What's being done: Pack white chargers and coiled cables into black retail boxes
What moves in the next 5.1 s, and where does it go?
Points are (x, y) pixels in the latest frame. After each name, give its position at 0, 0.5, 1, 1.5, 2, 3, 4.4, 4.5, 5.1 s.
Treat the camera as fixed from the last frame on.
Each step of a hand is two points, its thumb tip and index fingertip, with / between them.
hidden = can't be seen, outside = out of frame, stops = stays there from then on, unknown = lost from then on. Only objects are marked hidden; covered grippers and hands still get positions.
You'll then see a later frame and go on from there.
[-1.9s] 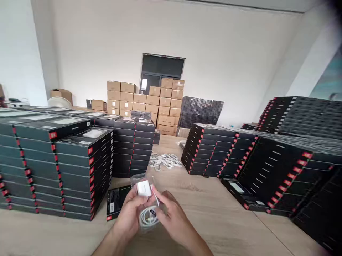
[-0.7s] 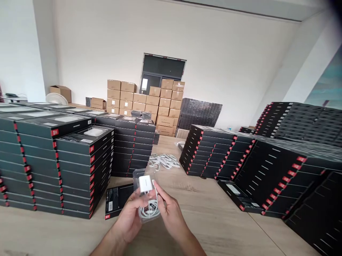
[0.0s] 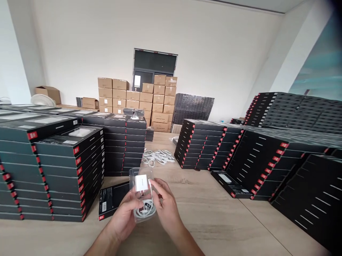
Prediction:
clear tray with white charger and cable: (143, 194) (143, 196) (148, 207) (161, 192) (155, 177) (156, 182) (154, 191) (151, 194) (151, 205)
black retail box with window: (113, 200) (113, 200) (113, 200) (119, 199) (126, 207) (125, 202) (152, 206) stops
left hand: (144, 204)/(148, 184) (145, 205)/(147, 184) (145, 213)/(155, 200) (129, 210)/(137, 189) (136, 212)/(142, 182) (135, 205)/(140, 174) (146, 196)/(136, 171) (146, 198)/(136, 169) (143, 194)/(144, 187)
right hand: (154, 191)/(150, 179) (153, 190)/(154, 175) (166, 183)/(161, 172) (177, 180)/(176, 176) (173, 181)/(176, 173) (173, 181)/(172, 171) (171, 182)/(170, 180) (168, 184)/(167, 183) (164, 189)/(163, 188)

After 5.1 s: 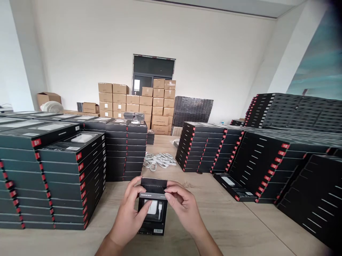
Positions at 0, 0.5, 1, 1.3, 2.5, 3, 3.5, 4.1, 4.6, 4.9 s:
clear tray with white charger and cable: (153, 210) (153, 214) (152, 214) (146, 204) hidden hidden hidden hidden hidden hidden
black retail box with window: (152, 210) (153, 214) (152, 214) (148, 208) (79, 134) stops
black retail box with window: (233, 186) (233, 186) (233, 186) (233, 186) (233, 186) (230, 183) (191, 175) (141, 196) (135, 204) (143, 208)
left hand: (145, 199)/(146, 192) (144, 199)/(149, 194) (144, 201)/(149, 199) (137, 188)/(139, 180) unknown
right hand: (167, 193)/(166, 193) (164, 196)/(161, 195) (166, 204)/(162, 200) (158, 203)/(159, 178) (69, 155)/(83, 127) (221, 186)/(222, 179) (194, 186)/(200, 171) (147, 213)/(143, 196) (152, 215)/(152, 187) (164, 209)/(159, 188)

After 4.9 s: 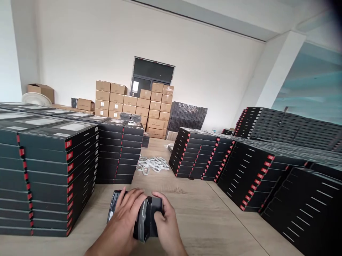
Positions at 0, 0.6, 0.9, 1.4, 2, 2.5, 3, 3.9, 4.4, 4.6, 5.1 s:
black retail box with window: (134, 213) (122, 204) (108, 209) stops
clear tray with white charger: hidden (153, 198) (170, 228) (157, 221) (149, 244) stops
coiled white cable: hidden hidden hidden (145, 171) (141, 199) (146, 203) (149, 206) (146, 207) (146, 207) (144, 205) (153, 215)
left hand: (132, 228)/(149, 196) (131, 211)/(138, 186) (130, 212)/(138, 188) (162, 234)/(163, 224) (139, 194)/(146, 193) (146, 204)/(146, 203) (146, 208)/(146, 207) (144, 210)/(146, 219) (144, 211)/(145, 218) (146, 210)/(147, 216) (157, 214)/(159, 221)
right hand: (155, 216)/(152, 193) (169, 194)/(172, 196) (173, 195)/(170, 199) (144, 171)/(146, 170) (143, 211)/(148, 211) (153, 198)/(150, 194) (160, 195)/(158, 196) (157, 199)/(152, 200) (150, 199)/(147, 206) (148, 200)/(145, 205) (158, 193)/(155, 194)

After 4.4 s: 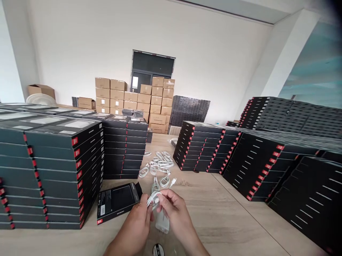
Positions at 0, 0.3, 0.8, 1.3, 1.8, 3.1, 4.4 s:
clear tray with white charger: (161, 234) (161, 234) (161, 234) (165, 236) (159, 195) (145, 195) (151, 200)
coiled white cable: (154, 200) (153, 199) (162, 207) (181, 204) (172, 201) (150, 210) (153, 216)
left hand: (152, 204)/(154, 210) (154, 203)/(156, 208) (166, 206)/(168, 212) (152, 242)/(149, 237) (155, 199)/(146, 187) (151, 201)/(151, 187) (157, 204)/(152, 181)
right hand: (158, 192)/(155, 199) (156, 193)/(153, 198) (166, 187)/(162, 187) (182, 180)/(183, 188) (181, 183)/(173, 178) (154, 196)/(150, 187) (161, 192)/(154, 185)

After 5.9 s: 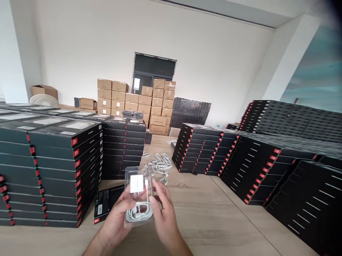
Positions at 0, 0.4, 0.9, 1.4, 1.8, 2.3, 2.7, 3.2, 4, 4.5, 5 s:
black retail box with window: (109, 202) (109, 202) (117, 212) (122, 206) (127, 205) (144, 207) (158, 212) (158, 214) (153, 210) (153, 207) (109, 202)
clear tray with white charger: (139, 195) (150, 212) (161, 183) (155, 185) (155, 192) (165, 198) (159, 195) (157, 216) (153, 211) (153, 205) (111, 195)
coiled white cable: (139, 211) (147, 231) (152, 184) (145, 189) (146, 199) (153, 209) hidden hidden hidden hidden hidden
left hand: (139, 200)/(143, 181) (148, 204)/(151, 194) (129, 221)/(139, 200) (132, 208)/(138, 178) (134, 215)/(143, 178) (151, 221)/(150, 180) (151, 205)/(141, 178) (150, 208)/(156, 200) (144, 198)/(148, 194) (142, 195)/(147, 187) (144, 215)/(152, 203)
right hand: (155, 193)/(153, 178) (164, 190)/(161, 183) (175, 186)/(177, 184) (168, 187)/(171, 178) (168, 189)/(169, 177) (166, 206)/(163, 190) (176, 185)/(169, 183) (174, 187)/(171, 184) (164, 197)/(162, 196) (165, 199)/(163, 185) unknown

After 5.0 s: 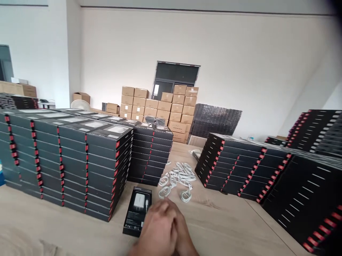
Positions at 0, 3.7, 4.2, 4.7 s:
black retail box with window: hidden (182, 232) (162, 213) (170, 215)
left hand: (171, 230)/(179, 218) (180, 214)/(176, 212) (169, 206)/(173, 196) (173, 215)/(176, 199)

